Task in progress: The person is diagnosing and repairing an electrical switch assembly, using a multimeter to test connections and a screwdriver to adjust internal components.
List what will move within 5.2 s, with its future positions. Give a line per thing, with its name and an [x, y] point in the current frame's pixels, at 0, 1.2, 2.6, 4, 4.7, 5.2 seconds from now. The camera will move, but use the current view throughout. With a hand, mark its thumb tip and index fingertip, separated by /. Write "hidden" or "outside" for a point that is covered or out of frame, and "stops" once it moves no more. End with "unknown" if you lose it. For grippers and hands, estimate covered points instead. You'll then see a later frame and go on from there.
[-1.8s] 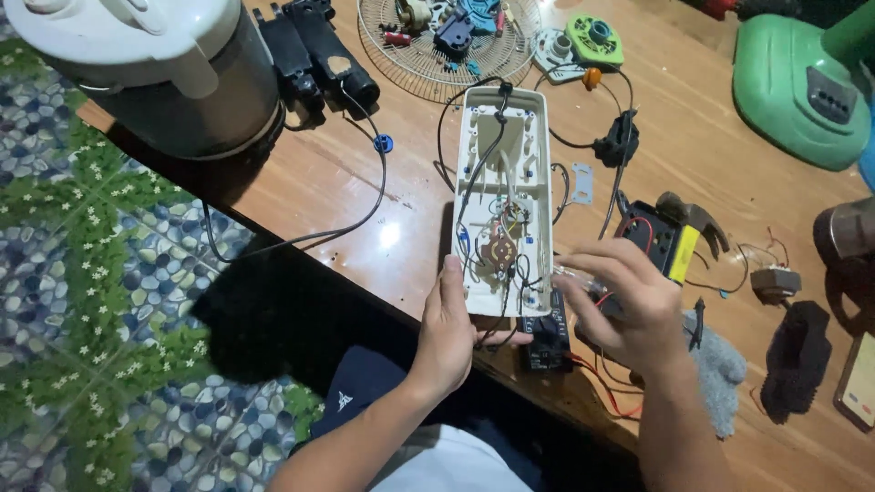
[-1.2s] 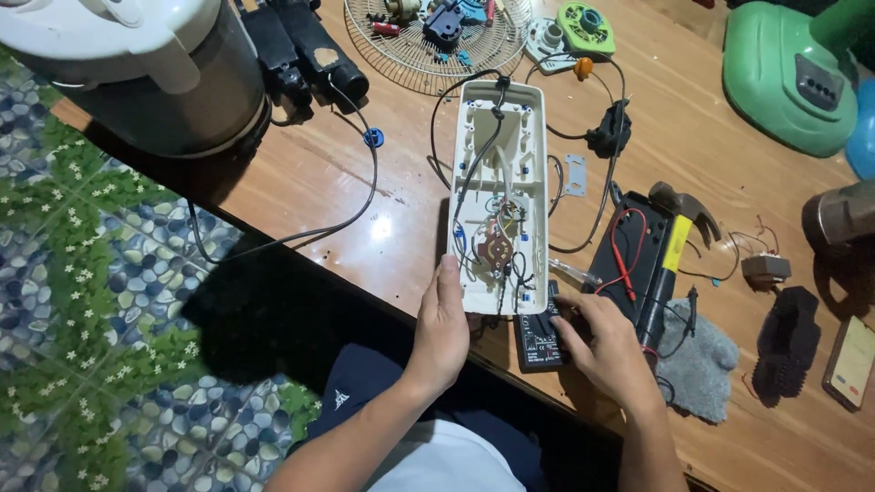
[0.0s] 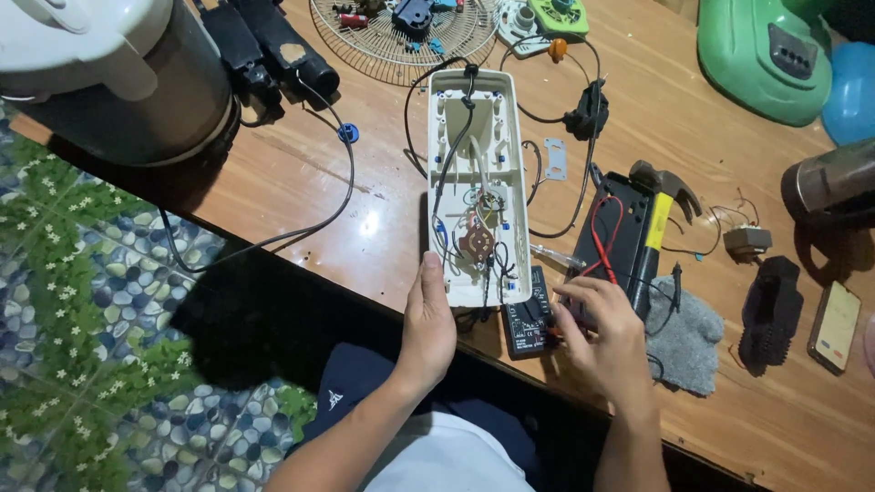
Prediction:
white plastic fan housing: [479, 189] [470, 186] [455, 182] [469, 183] [470, 187] [464, 184]
left hand: [430, 260]/[459, 243] [424, 262]/[457, 245] [435, 259]/[436, 244] [442, 269]/[462, 274] [440, 268]/[458, 281] [443, 271]/[463, 273]
right hand: [556, 309]/[558, 288] [494, 329]/[500, 323] [503, 323]/[506, 316] [473, 317]/[477, 318] [467, 362]/[462, 352] [464, 358]/[467, 352]

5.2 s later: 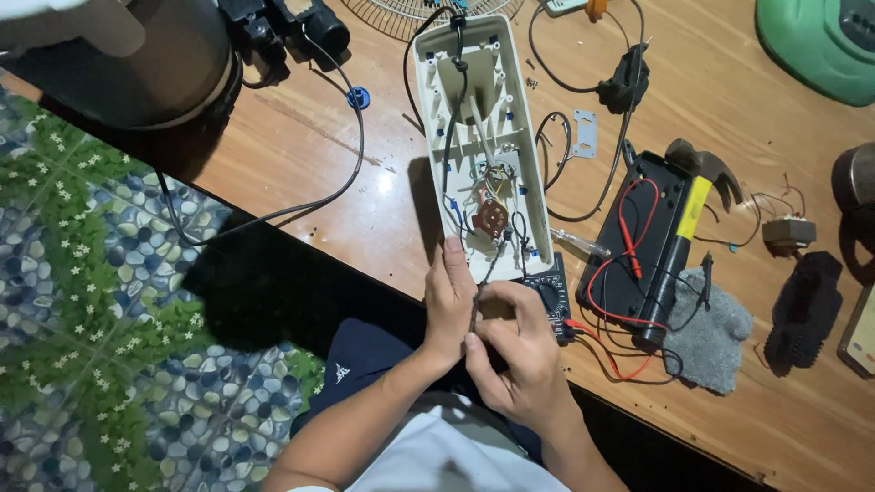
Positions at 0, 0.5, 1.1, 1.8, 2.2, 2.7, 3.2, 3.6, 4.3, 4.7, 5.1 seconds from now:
white plastic fan housing: [481, 150] [470, 154] [503, 164] [501, 166] [497, 166] [493, 166] [495, 167] [495, 165] [496, 163] [490, 162] [486, 160]
brown rotary switch with wires: [491, 217] [488, 226] [513, 232] [511, 234] [504, 234] [502, 234] [503, 235] [503, 233] stops
left hand: [453, 246]/[475, 248] [463, 256]/[473, 279] [487, 257]/[490, 265] [481, 261]/[486, 266] [476, 260]/[481, 258] [472, 260]/[481, 256] [471, 260]/[478, 254] [472, 258]/[480, 252] [473, 259]/[478, 247] [471, 262]/[476, 244] [469, 260]/[474, 242]
right hand: [469, 343]/[472, 337] [463, 330]/[470, 335] [506, 245]/[528, 236] [500, 246]/[523, 236] [491, 256]/[518, 237] [494, 251]/[518, 235] [499, 257]/[519, 242] [501, 257]/[519, 237] [500, 253]/[520, 236] [502, 249]/[518, 235] [504, 249]/[508, 246]

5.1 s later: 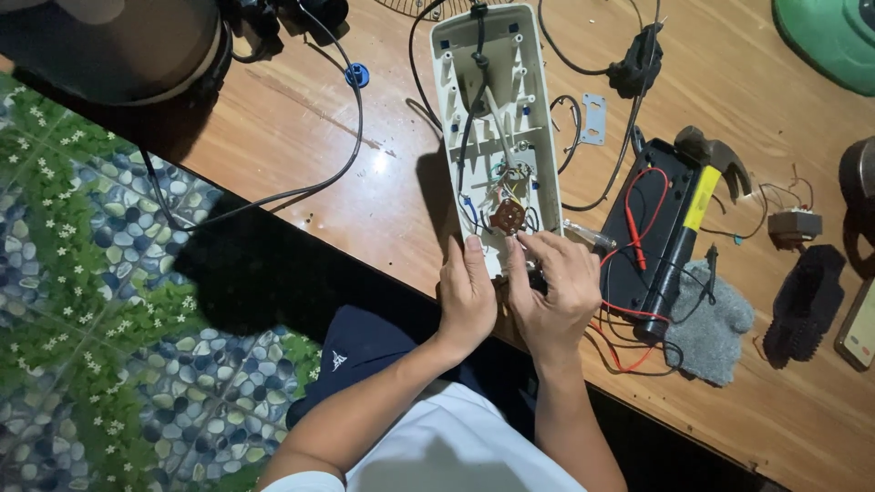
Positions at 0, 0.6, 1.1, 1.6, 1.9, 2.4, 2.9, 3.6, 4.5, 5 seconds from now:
left hand: [474, 246]/[479, 225] [468, 247]/[471, 226] [470, 245]/[481, 237] [478, 243]/[486, 241] [479, 241]/[486, 240] [476, 245]/[480, 228] [476, 243]/[481, 231] [477, 245]/[481, 231] [482, 239]/[486, 249] [481, 239]/[484, 250]
right hand: [513, 236]/[518, 234] [593, 212]/[600, 212] [590, 220]/[588, 213] [505, 229]/[529, 218] [504, 229]/[530, 214] [502, 234]/[528, 214] [501, 232]/[524, 218] [498, 230]/[517, 228] [502, 224]/[517, 231] [508, 225]/[523, 228]

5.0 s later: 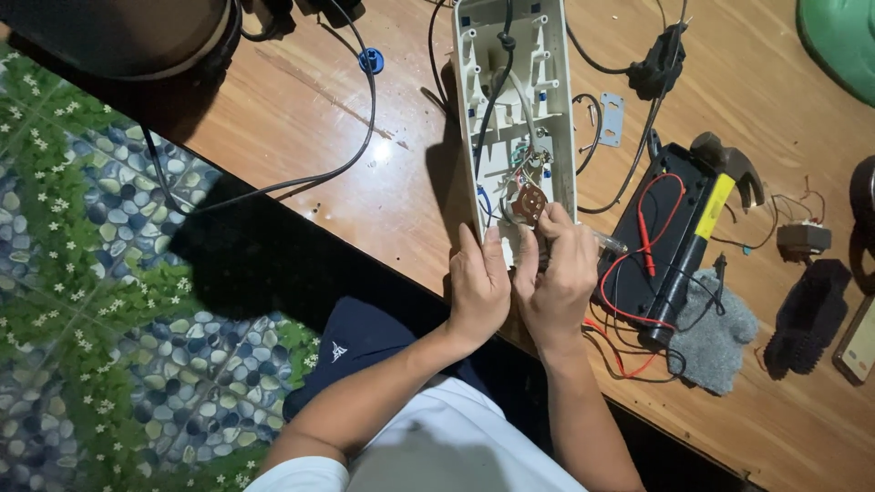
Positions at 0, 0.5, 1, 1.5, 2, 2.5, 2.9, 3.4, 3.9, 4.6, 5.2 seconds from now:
white plastic fan housing: [517, 127] [517, 127] [513, 127] [508, 126] [511, 126] [498, 122] [498, 122] [506, 123] [503, 121] [510, 123] [500, 123]
brown rotary switch with wires: [529, 204] [529, 205] [516, 205] [508, 204] [501, 198] [499, 200] [493, 202] stops
left hand: [493, 233]/[493, 244] [493, 234]/[494, 245] [492, 236]/[491, 238] [489, 236]/[489, 231] [492, 232]/[494, 239] [485, 236]/[489, 229] [483, 233]/[493, 236] [481, 244]/[491, 224] [492, 248]/[487, 242] [495, 250]/[489, 240] [496, 241]/[492, 245]
right hand: [522, 220]/[536, 224] [529, 223]/[547, 201] [504, 227]/[529, 209] [499, 230]/[516, 228] [507, 228]/[501, 221] [497, 218]/[519, 185] [495, 224]/[496, 179] [486, 224]/[505, 188] [477, 224]/[499, 180] [480, 228]/[502, 188] [480, 228]/[501, 193]

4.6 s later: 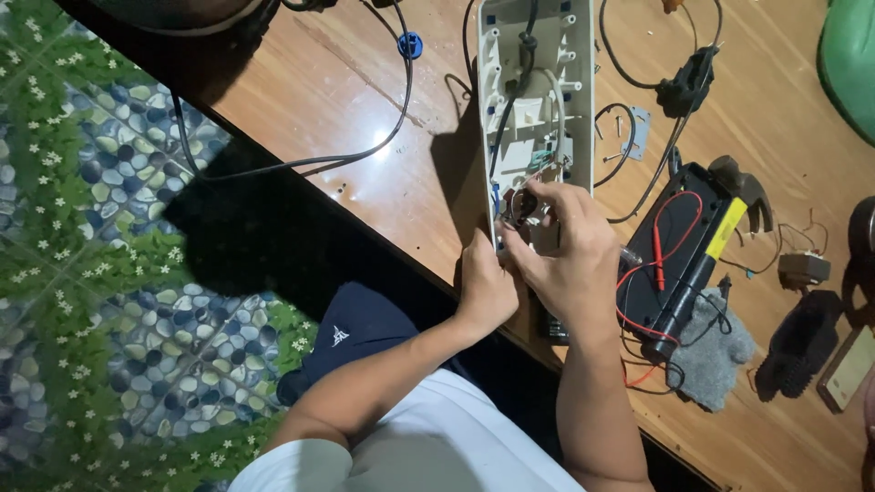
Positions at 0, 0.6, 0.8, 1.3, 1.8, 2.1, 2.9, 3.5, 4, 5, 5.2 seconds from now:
white plastic fan housing: [536, 123] [528, 122] [523, 120] [524, 120] [524, 118] [519, 118] [522, 122] [515, 121] [512, 120] [509, 121] [500, 120]
brown rotary switch with wires: [524, 204] [523, 205] [521, 202] [524, 200] [521, 203] [520, 203] [530, 200] [525, 200] [519, 197] [506, 196] [507, 196]
left hand: [508, 249]/[502, 237] [511, 239]/[505, 242] [504, 236]/[503, 244] [518, 247]/[508, 250] [513, 236]/[509, 238] [517, 243]/[510, 241] [502, 251]/[500, 236] [502, 249]/[504, 229] [503, 249]/[505, 224] [504, 231]/[497, 211] [505, 236]/[499, 215]
right hand: [503, 224]/[531, 187] [502, 224]/[529, 191] [500, 218]/[526, 185] [516, 225]/[529, 179] [511, 225]/[538, 189] [515, 227]/[538, 189] [533, 223]/[551, 186] [521, 216]/[543, 223] [523, 229]/[529, 233] [509, 246]/[516, 226] [534, 231]/[543, 210]

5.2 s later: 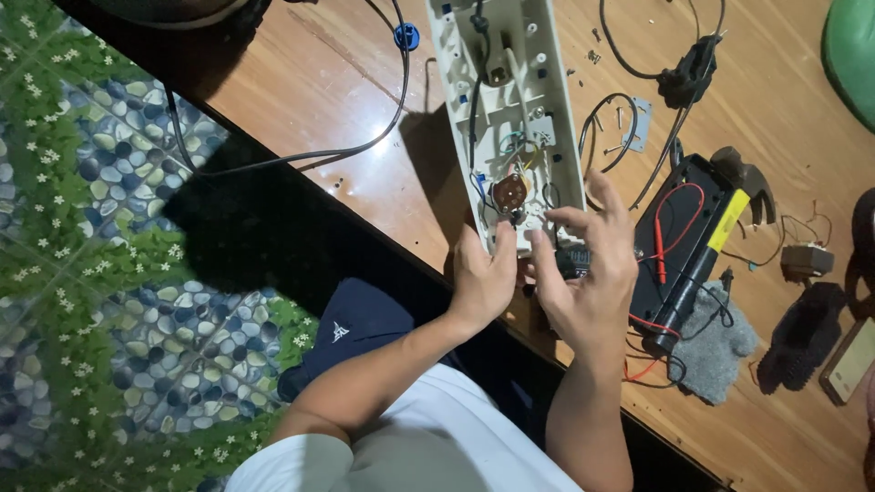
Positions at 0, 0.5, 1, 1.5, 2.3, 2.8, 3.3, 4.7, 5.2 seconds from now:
left hand: [508, 233]/[502, 210] [505, 231]/[501, 226] [499, 235]/[495, 216] [495, 237]/[490, 217] [506, 243]/[503, 235] [522, 232]/[504, 208] [520, 222]/[511, 210] [506, 242]/[507, 202] [499, 249]/[501, 227]
right hand: [537, 229]/[547, 208] [515, 214]/[520, 207] [509, 210]/[526, 204] [503, 213]/[520, 200] [487, 209]/[526, 193] [495, 211]/[531, 190] [498, 211]/[532, 190] [507, 210]/[543, 179] [504, 209]/[541, 179]

